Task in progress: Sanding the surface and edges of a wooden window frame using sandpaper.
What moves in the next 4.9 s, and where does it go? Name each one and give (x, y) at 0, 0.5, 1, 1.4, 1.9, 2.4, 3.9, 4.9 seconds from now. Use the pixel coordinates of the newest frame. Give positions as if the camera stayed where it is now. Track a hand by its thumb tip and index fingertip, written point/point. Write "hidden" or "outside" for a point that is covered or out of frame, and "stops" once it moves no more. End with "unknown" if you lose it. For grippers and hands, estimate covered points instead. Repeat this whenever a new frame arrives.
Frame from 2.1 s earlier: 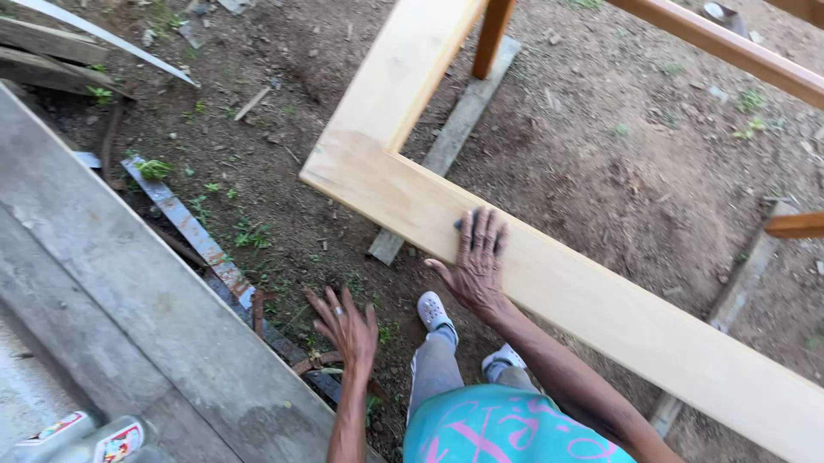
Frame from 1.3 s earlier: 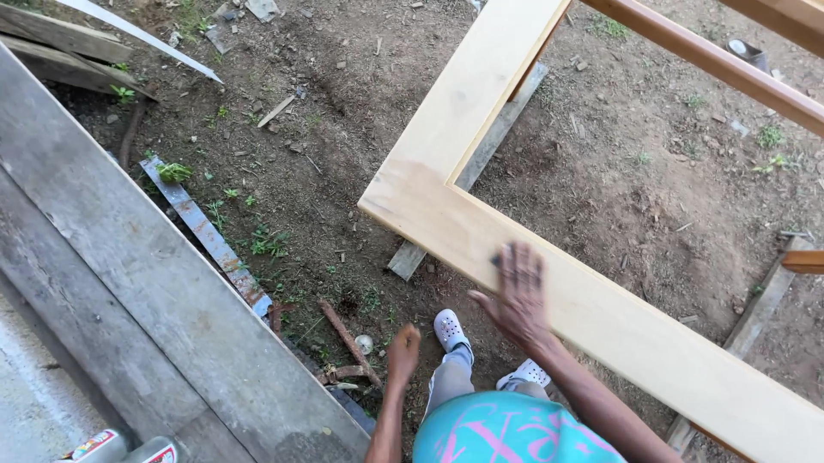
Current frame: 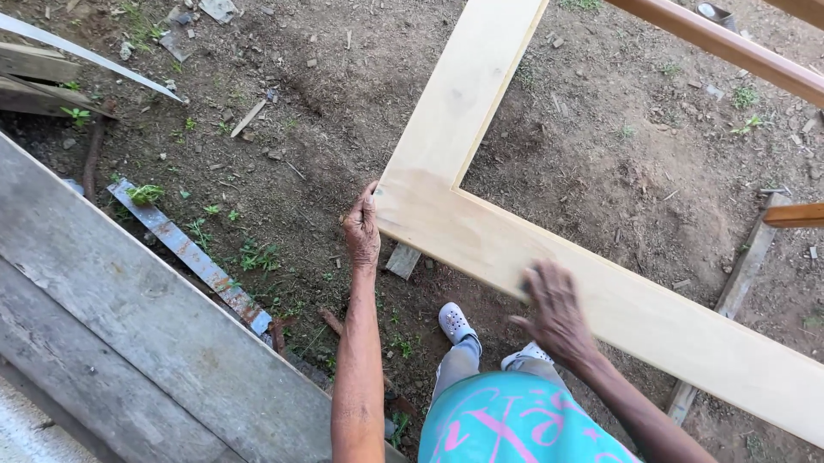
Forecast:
folded dark sandpaper: (537, 284) (527, 284) (536, 288) (700, 338) (452, 235) (696, 320) (404, 183) hidden
left hand: (368, 196)/(375, 182) (367, 197)/(374, 183) (364, 197)/(372, 182) (368, 195)/(378, 184) (363, 196)/(372, 182) (368, 197)/(376, 181) (364, 199)/(375, 185) (320, 246)/(351, 212)
right hand: (510, 323)/(535, 270) (488, 318)/(527, 268) (501, 323)/(532, 273) (659, 339)/(717, 330) (426, 275)/(451, 220) (644, 319)/(684, 301) (384, 224)/(396, 166) (376, 243)/(361, 197)

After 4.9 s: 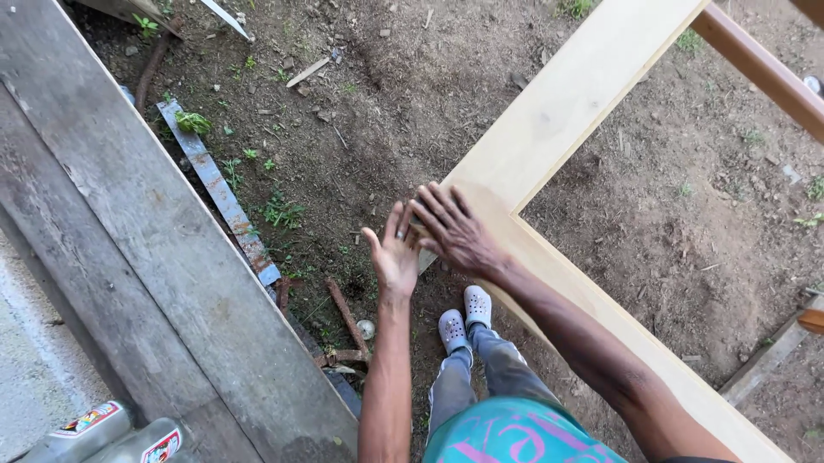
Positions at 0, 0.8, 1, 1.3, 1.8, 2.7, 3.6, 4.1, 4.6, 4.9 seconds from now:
folded dark sandpaper: hidden hidden (500, 131) (516, 123) (544, 110) (580, 87) (589, 58) (468, 172) (582, 27) (469, 167)
left hand: (359, 230)/(398, 204) (339, 341)/(324, 331) (335, 342)/(326, 333) (331, 342)/(328, 333) (328, 342)/(326, 335) (323, 341)/(324, 332) unknown
right hand: (418, 244)/(416, 194) (426, 256)/(413, 213) (490, 150)/(487, 117) (487, 148)/(488, 103) (518, 139)/(538, 91) (540, 123)/(575, 75) (547, 88)/(591, 41) (453, 205)/(470, 146) (541, 41)/(592, 13) (432, 186)/(476, 143)

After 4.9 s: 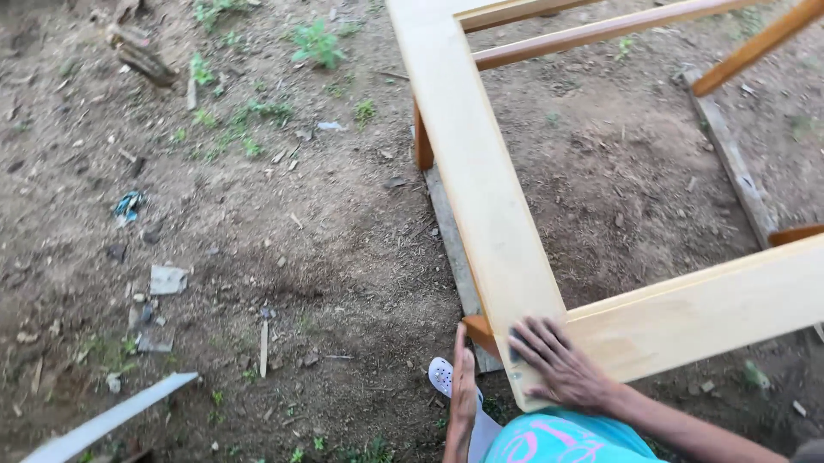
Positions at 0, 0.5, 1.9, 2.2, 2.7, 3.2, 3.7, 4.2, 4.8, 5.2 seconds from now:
folded dark sandpaper: (523, 346) (534, 301) (613, 321) (641, 317) (613, 317) (682, 292) (678, 291) (557, 300) (511, 222) (483, 141)
left hand: (467, 352)/(463, 331) (505, 250)/(508, 214) (502, 244)/(498, 206) (505, 245)/(502, 207) (513, 232)/(531, 200) (508, 240)/(523, 222) (510, 292)/(532, 280) (465, 110)/(480, 95) (445, 45)/(454, 25) (446, 44)/(456, 24)
right hand: (518, 385)/(508, 329) (517, 322)/(538, 282) (596, 322)/(609, 305) (623, 311)/(634, 299) (600, 305)/(612, 298) (668, 278)/(683, 275) (666, 275)/(680, 272) (537, 292)/(561, 286) (501, 210)/(525, 208) (462, 134)/(496, 132)

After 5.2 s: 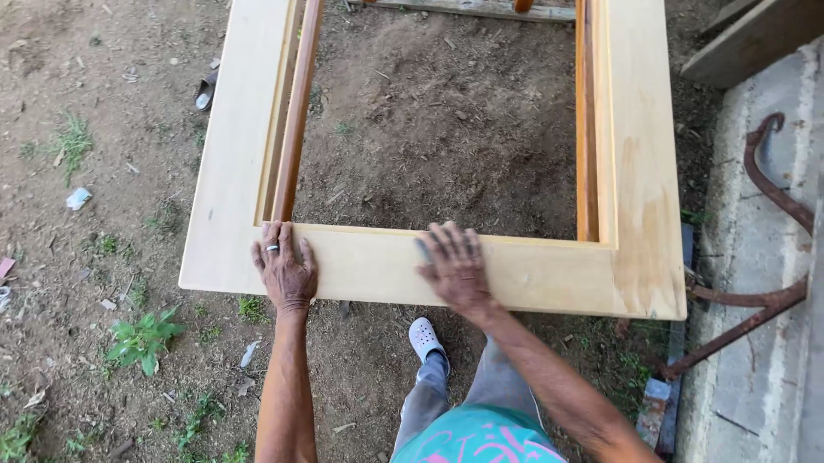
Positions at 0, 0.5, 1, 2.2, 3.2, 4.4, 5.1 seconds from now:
folded dark sandpaper: (433, 250) (532, 245) (467, 254) (581, 247) (508, 251) (392, 243) (433, 245)
right hand: (418, 267)/(427, 233) (502, 255)/(526, 227) (455, 266)/(464, 238) (567, 257)/(568, 234) (494, 257)/(500, 235) (386, 259)/(384, 230) (419, 258)/(426, 230)

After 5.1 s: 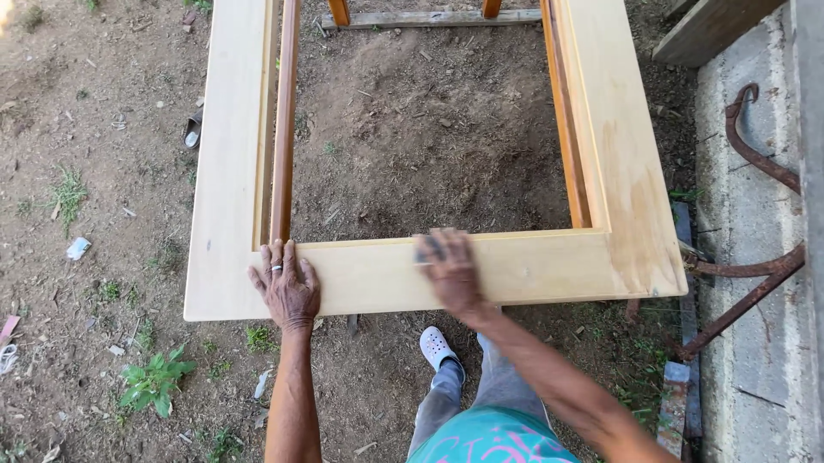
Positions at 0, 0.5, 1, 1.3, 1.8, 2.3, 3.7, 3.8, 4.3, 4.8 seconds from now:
folded dark sandpaper: (430, 251) (527, 243) (416, 251) (512, 252) (537, 236) (547, 234) (556, 234) (574, 235) (490, 236) (550, 227)
right hand: (418, 265)/(422, 237) (517, 254)/(514, 231) (415, 266)/(412, 241) (511, 258)/(496, 242) (542, 244)/(529, 230) (540, 240)/(538, 234) (558, 242)/(554, 231) (572, 242)/(566, 232) (492, 241)/(490, 233) (544, 235)/(543, 224)

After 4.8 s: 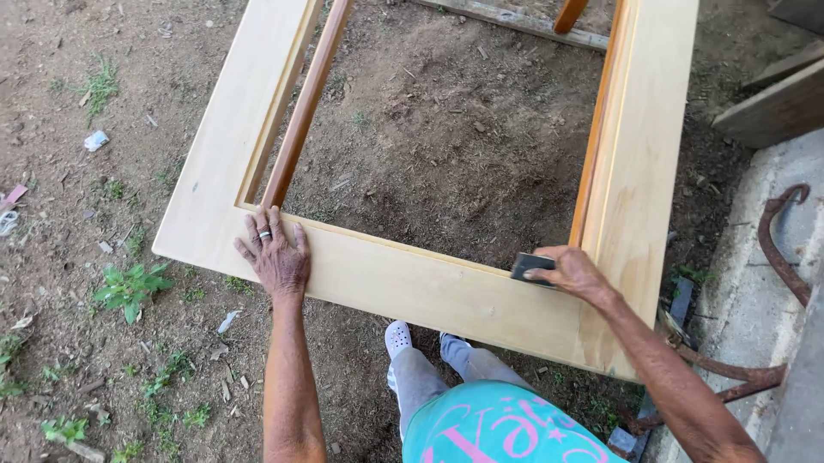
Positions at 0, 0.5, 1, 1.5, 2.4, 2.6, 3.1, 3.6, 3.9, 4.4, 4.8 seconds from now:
folded dark sandpaper: (533, 269) (420, 237) (562, 274) (411, 235) (529, 261) (449, 241) (319, 206) (508, 254) (544, 263) (341, 212) (308, 200)
left hand: (298, 225)/(272, 205) (296, 225)/(271, 207) (297, 222)/(271, 203) (297, 222)/(271, 204) (293, 220)/(254, 204) (292, 220)/(252, 204) (286, 220)/(251, 204) (289, 219)/(252, 202) (289, 218)/(252, 202) (279, 220)/(241, 209) (274, 223)/(238, 213)
right hand: (525, 276)/(528, 264) (418, 252)/(419, 234) (554, 285)/(554, 257) (405, 245)/(406, 233) (520, 270)/(518, 254) (442, 250)/(444, 239) (317, 214)/(321, 203) (496, 263)/(495, 253) (534, 272)/(534, 256) (335, 220)/(341, 210) (304, 212)/(308, 197)

